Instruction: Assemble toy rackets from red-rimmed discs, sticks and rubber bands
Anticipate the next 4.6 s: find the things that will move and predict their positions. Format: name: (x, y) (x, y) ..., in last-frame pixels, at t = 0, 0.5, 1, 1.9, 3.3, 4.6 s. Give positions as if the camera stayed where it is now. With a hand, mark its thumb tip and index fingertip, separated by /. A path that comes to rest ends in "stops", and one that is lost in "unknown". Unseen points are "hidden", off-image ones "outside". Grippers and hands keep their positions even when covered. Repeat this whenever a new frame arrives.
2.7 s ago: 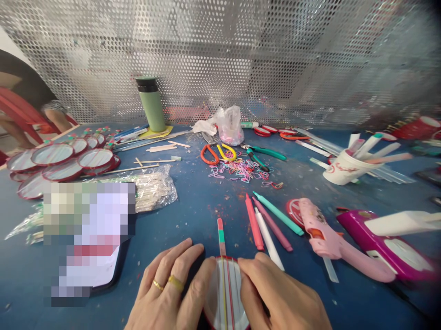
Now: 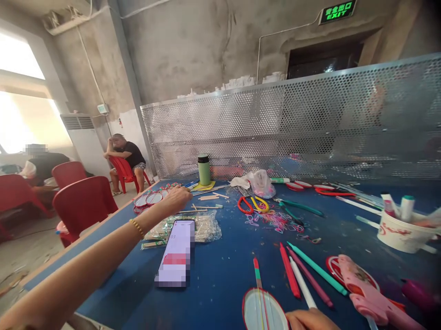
short wooden stick: hidden hidden (244, 246) (270, 297) (253, 263) (251, 251)
pink hot glue gun: (369, 298) (369, 298) (369, 298) (369, 298) (369, 298) (336, 262)
left hand: (194, 201)/(192, 203) (199, 205)/(198, 201) (233, 244)/(236, 251) (257, 291)/(261, 309) (249, 265)/(244, 277) (243, 251)/(240, 259)

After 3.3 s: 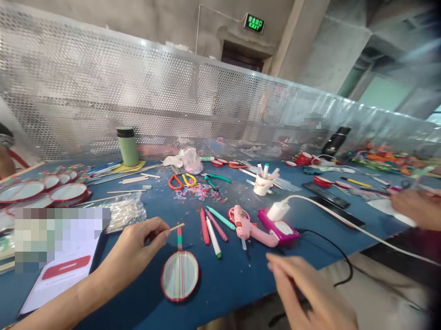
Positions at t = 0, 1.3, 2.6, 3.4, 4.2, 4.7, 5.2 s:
short wooden stick: (176, 227) (178, 218) stops
pink hot glue gun: (249, 229) (231, 207) (206, 208) stops
left hand: (172, 230)/(168, 242) (170, 220)/(167, 228) (164, 232)/(173, 220) stops
right hand: (282, 263)/(273, 256) (226, 217)/(236, 237) (201, 214)/(212, 228) (200, 215)/(212, 228) (198, 215)/(208, 227) stops

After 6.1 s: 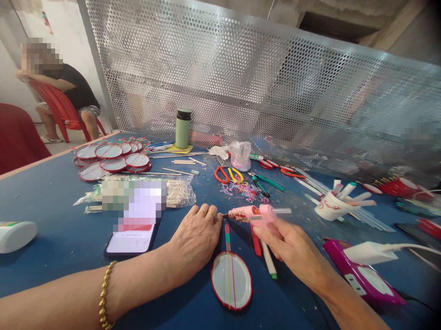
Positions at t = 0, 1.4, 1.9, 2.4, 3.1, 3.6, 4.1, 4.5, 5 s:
pink hot glue gun: (260, 217) (261, 217) (262, 217) (263, 218) (261, 217) (261, 217) (262, 219) (307, 229) (349, 272)
left hand: (213, 226)/(219, 218) (213, 226)/(219, 218) (214, 225)/(219, 219) (213, 226)/(219, 220) (213, 226)/(219, 220) (214, 226)/(219, 221) (213, 227)/(219, 220) (213, 225)/(218, 221) (205, 214)/(214, 213)
right hand: (255, 224)/(263, 241) (257, 223)/(264, 242) (257, 223)/(262, 239) (260, 223)/(266, 244) (257, 223)/(265, 241) (259, 223)/(264, 243) (260, 225)/(265, 246) (299, 240)/(292, 240) (371, 295)/(349, 264)

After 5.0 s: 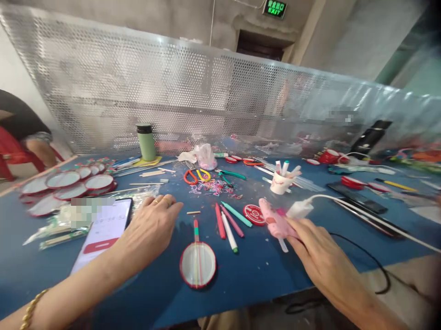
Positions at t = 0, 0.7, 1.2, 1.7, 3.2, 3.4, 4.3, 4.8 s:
red-rimmed toy racket with striped handle: (198, 259) (198, 259) (196, 259) (198, 234) stops
pink hot glue gun: (278, 225) (260, 217) stops
left hand: (169, 214)/(179, 211) (181, 212)/(180, 214) (184, 214)/(183, 214) (174, 217)/(181, 220) (168, 220)/(180, 220) stops
right hand: (290, 235)/(279, 219) (260, 230)/(257, 214) (194, 276)/(197, 238) (196, 244)/(197, 221) (195, 245)/(194, 223) stops

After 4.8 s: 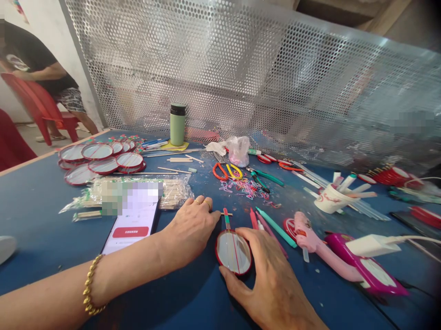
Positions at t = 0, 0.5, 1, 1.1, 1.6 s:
left hand: (203, 223)/(219, 219) (204, 224)/(219, 219) (205, 224)/(219, 219) (206, 224)/(219, 219) (211, 207)/(220, 204)

